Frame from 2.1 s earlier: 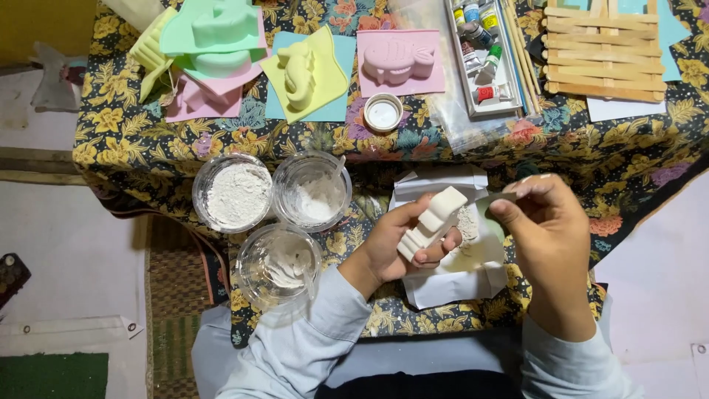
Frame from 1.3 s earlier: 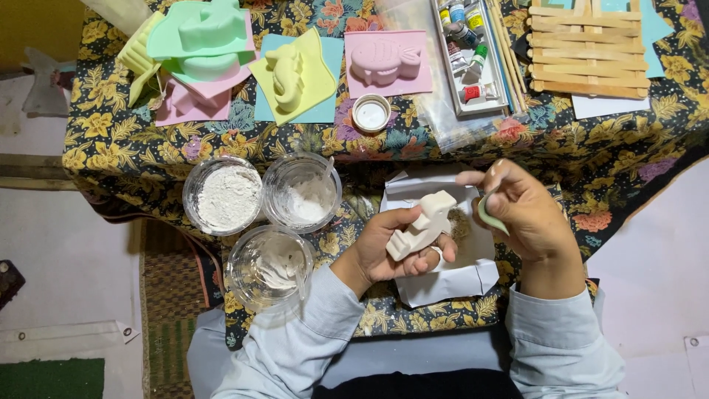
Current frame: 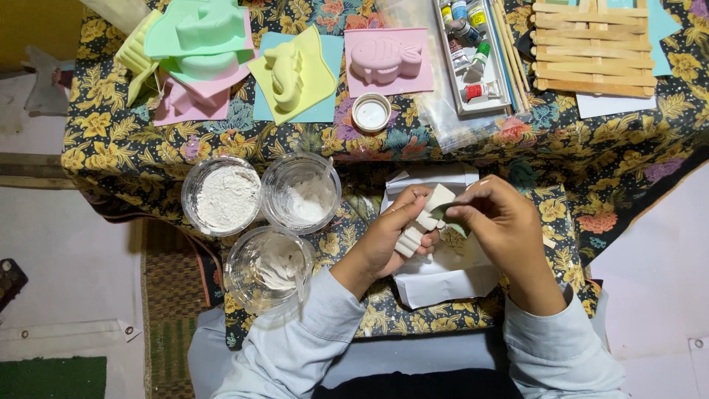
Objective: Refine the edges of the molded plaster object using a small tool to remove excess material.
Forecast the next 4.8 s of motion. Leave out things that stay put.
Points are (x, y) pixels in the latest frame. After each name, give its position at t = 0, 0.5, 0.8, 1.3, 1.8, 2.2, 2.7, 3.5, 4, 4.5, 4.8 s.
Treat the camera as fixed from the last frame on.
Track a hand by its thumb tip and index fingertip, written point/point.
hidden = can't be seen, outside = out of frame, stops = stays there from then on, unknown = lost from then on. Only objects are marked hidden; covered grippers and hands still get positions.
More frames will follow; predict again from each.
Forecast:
small green sandpaper piece: (451, 214) (465, 203) (468, 200) (445, 214) (469, 200) (467, 205) (466, 201) (465, 204) (469, 195) (460, 204) (459, 209)
left hand: (423, 200)/(436, 199) (423, 200)/(434, 197) (423, 201)/(434, 197) (424, 204)/(435, 200) (433, 211)/(444, 205) stops
right hand: (448, 207)/(459, 202) (467, 193)/(479, 188) (465, 193)/(478, 187) (444, 210)/(455, 201) (469, 194)/(482, 188) (463, 199)/(480, 190) (466, 194)/(480, 187) (459, 200)/(477, 190) (469, 190)/(482, 184) (459, 198)/(475, 191) (459, 201)/(475, 192)

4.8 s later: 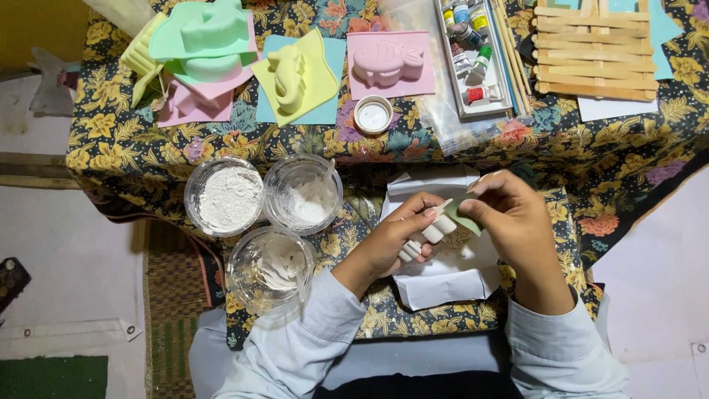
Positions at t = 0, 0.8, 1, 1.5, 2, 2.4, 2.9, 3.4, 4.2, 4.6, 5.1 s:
white molded plaster figure: (430, 229) (426, 221) stops
small green sandpaper piece: (461, 212) (463, 202) (445, 211) (452, 205) (442, 211) (448, 206) (445, 210) (436, 218) stops
left hand: (434, 216)/(447, 210) (423, 205)/(437, 201) (422, 205)/(436, 202) (423, 204)/(435, 200) (423, 207)/(432, 201) (422, 204)/(432, 200) (422, 202)/(431, 199) (424, 200)/(433, 197) (420, 204)/(431, 195) (425, 202)/(433, 195) (424, 207)/(430, 201)
right hand: (461, 204)/(477, 195) (464, 193)/(479, 190) (444, 207)/(455, 202) (457, 198)/(462, 197) (443, 204)/(451, 202) (451, 198)/(459, 196) (447, 202)/(459, 197) (433, 211)/(443, 206) (446, 203)/(455, 201) (441, 208)/(448, 203) (444, 206)/(450, 203)

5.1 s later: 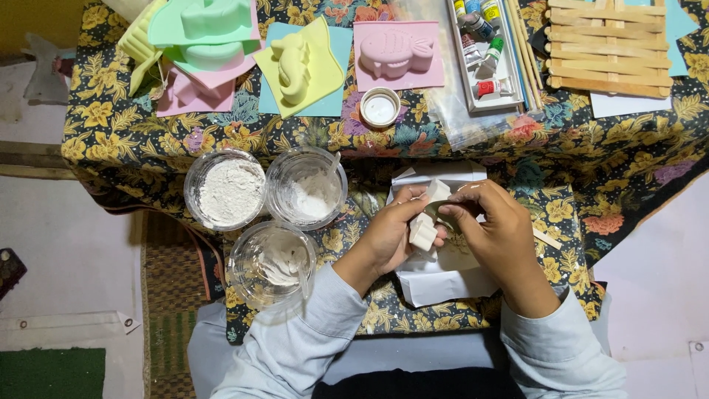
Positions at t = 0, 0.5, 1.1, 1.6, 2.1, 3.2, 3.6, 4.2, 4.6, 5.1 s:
white molded plaster figure: (429, 215) (425, 209) (431, 218) (429, 213) (428, 217) (431, 230) (429, 233) (419, 222) (424, 221) (433, 233)
small green sandpaper piece: (442, 212) (442, 211) (442, 207) (455, 209) (453, 203) (473, 205) (464, 210) (486, 195) (493, 201) (491, 207)
left hand: (426, 203)/(432, 197) (420, 196)/(425, 190) (431, 206)/(431, 194) (427, 200)/(432, 193) (428, 202)/(436, 195) (443, 228)/(442, 211) (446, 233)/(447, 212) (423, 202)/(438, 197) (418, 196)/(438, 197) (429, 231)/(447, 214)
right hand: (447, 203)/(453, 200) (444, 203)/(453, 200) (446, 197)/(456, 195) (456, 198)/(470, 192) (457, 194)/(469, 192) (475, 195)/(493, 189) (464, 199)/(480, 196) (487, 182)/(505, 182) (495, 183)/(512, 182) (491, 190)/(508, 185)

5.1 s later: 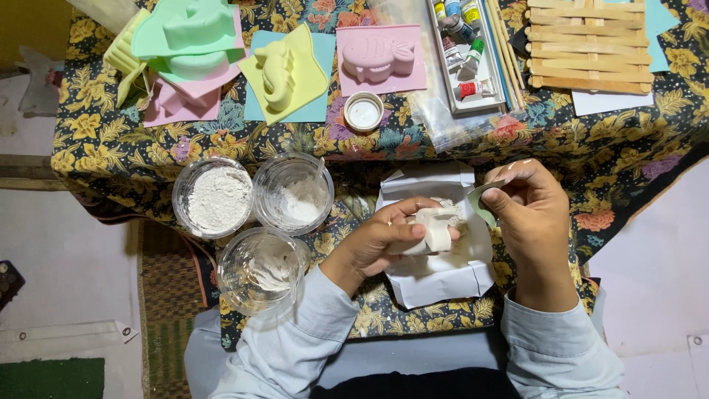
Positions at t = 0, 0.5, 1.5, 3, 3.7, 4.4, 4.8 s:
small green sandpaper piece: (483, 202) (460, 207) (466, 197) (466, 203) (467, 211) (460, 213) (467, 202)
left hand: (422, 227)/(440, 210) (422, 210)/(443, 194) (418, 202)/(438, 193) (423, 219)/(449, 205) (426, 218)/(450, 202) (430, 220)/(452, 191) (427, 220)/(434, 211)
right hand: (482, 185)/(500, 180) (460, 197)/(477, 196) (470, 182)/(485, 189) (468, 195)/(479, 186) (461, 199)/(470, 188) (454, 206)/(466, 193) (466, 192)/(478, 183)

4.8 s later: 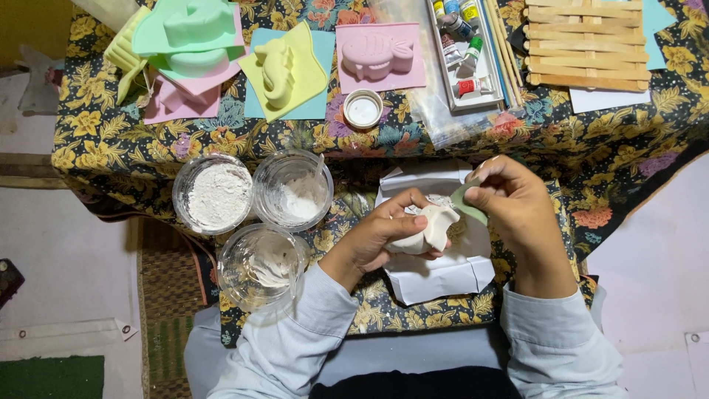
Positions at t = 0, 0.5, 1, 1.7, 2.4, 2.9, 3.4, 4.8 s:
white molded plaster figure: (427, 229) (426, 229) (424, 228) (424, 228) (423, 229) (422, 229) (423, 228) (424, 246)
small green sandpaper piece: (466, 202) (461, 204) (457, 210) (462, 206) (465, 207) (459, 209) (458, 213) (465, 238)
left hand: (427, 219)/(434, 211) (426, 221)/(432, 214) (425, 218)/(433, 213) (426, 217)/(431, 212) (427, 218)/(433, 213) (425, 220)/(431, 213) (425, 219)/(431, 212) (422, 245)/(433, 224)
right hand: (465, 192)/(478, 183) (458, 197)/(472, 185) (455, 204)/(467, 192) (459, 197)/(471, 186) (462, 196)/(473, 186) (458, 200)/(469, 188) (456, 205)/(471, 194) (459, 228)/(469, 215)

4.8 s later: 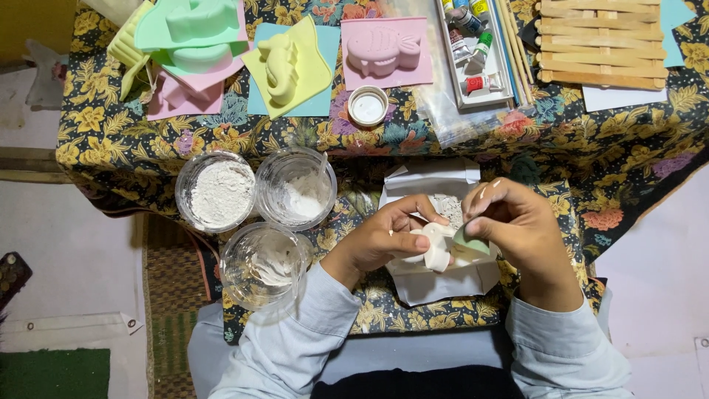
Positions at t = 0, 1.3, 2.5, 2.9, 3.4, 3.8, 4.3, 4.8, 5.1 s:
white molded plaster figure: (428, 245) (422, 212) (421, 206) (413, 197) (412, 196) (407, 199) (416, 203) stops
small green sandpaper piece: (470, 238) (488, 195) (456, 213) (461, 204) (439, 222) (455, 212) (461, 207) (448, 215) (436, 227)
left hand: (426, 244)/(437, 223) (411, 207)/(431, 190) (414, 199)/(427, 184) (408, 187)/(417, 165) (400, 185)/(410, 162) (397, 175)/(426, 168) (397, 178)/(423, 162) (410, 186)/(428, 167) (411, 188)/(425, 166)
right hand: (463, 227)/(474, 214) (489, 180)/(510, 180) (454, 202)/(473, 196) (458, 200)/(477, 191) (437, 219)/(447, 210) (456, 208)/(467, 197) (460, 196)/(478, 186) (447, 207)/(467, 198) (433, 226)/(446, 214)

